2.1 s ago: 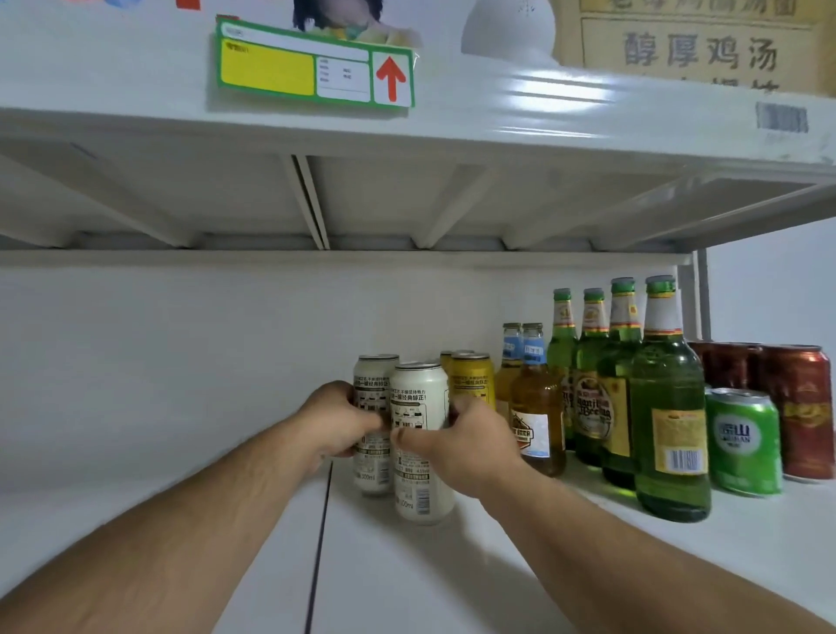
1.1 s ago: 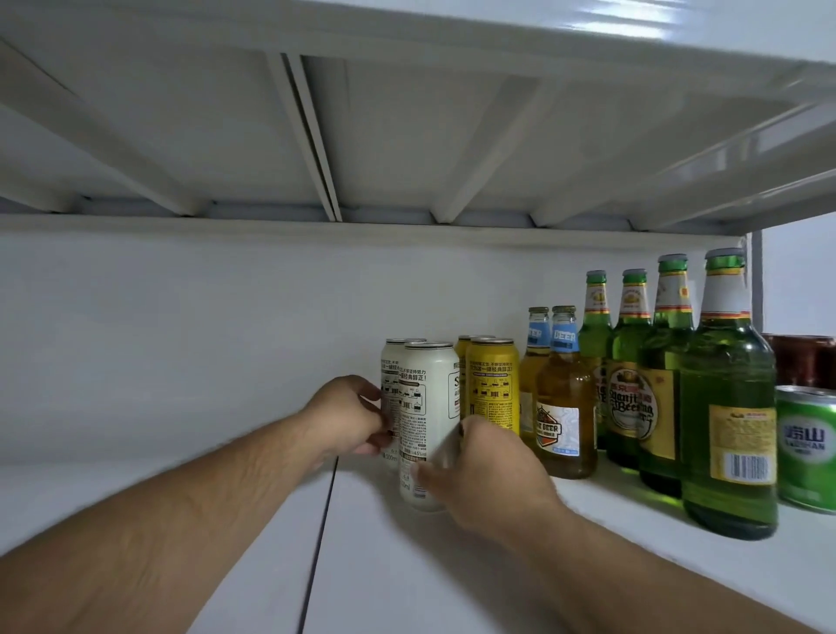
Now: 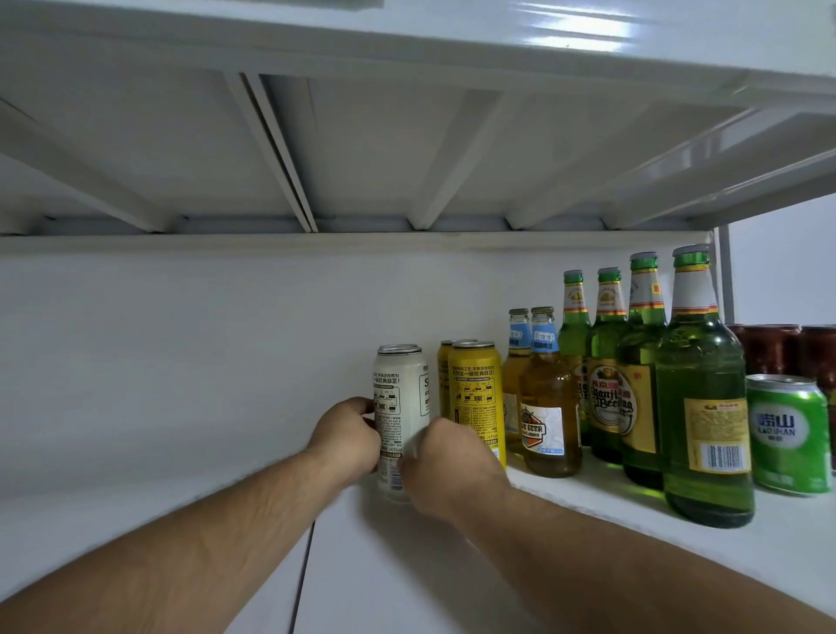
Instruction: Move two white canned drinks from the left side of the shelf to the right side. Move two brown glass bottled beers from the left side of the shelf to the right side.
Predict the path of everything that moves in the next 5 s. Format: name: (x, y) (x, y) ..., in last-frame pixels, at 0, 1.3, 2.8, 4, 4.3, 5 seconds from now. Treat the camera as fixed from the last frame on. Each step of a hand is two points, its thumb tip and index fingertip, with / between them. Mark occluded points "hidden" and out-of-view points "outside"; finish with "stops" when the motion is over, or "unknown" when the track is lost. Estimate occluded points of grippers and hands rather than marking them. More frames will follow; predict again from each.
white drink can: (401, 420) (406, 401) stops
left hand: (366, 439)/(390, 421) (222, 511)/(189, 432) unknown
right hand: (406, 458)/(413, 448) (268, 533)/(308, 477) unknown

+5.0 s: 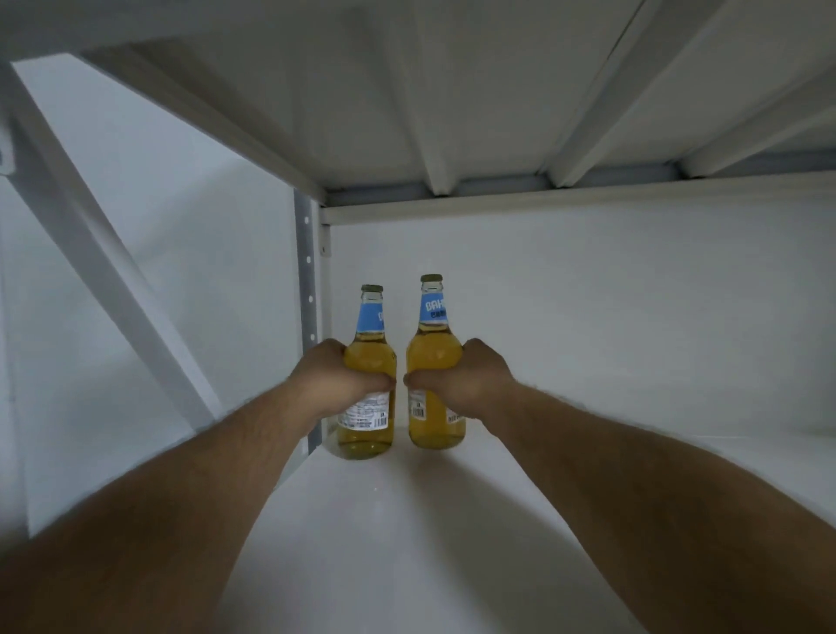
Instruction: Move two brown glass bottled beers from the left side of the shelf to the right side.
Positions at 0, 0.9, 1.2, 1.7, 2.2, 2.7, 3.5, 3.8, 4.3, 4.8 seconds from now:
amber beer bottle with blue neck label: (367, 386) outside outside outside outside outside outside outside outside outside
amber beer bottle with blue neck label: (435, 375) outside outside outside hidden outside outside outside outside outside
left hand: (397, 384)/(376, 375) outside outside outside outside outside outside outside outside outside
right hand: (400, 378)/(438, 365) outside outside outside unknown

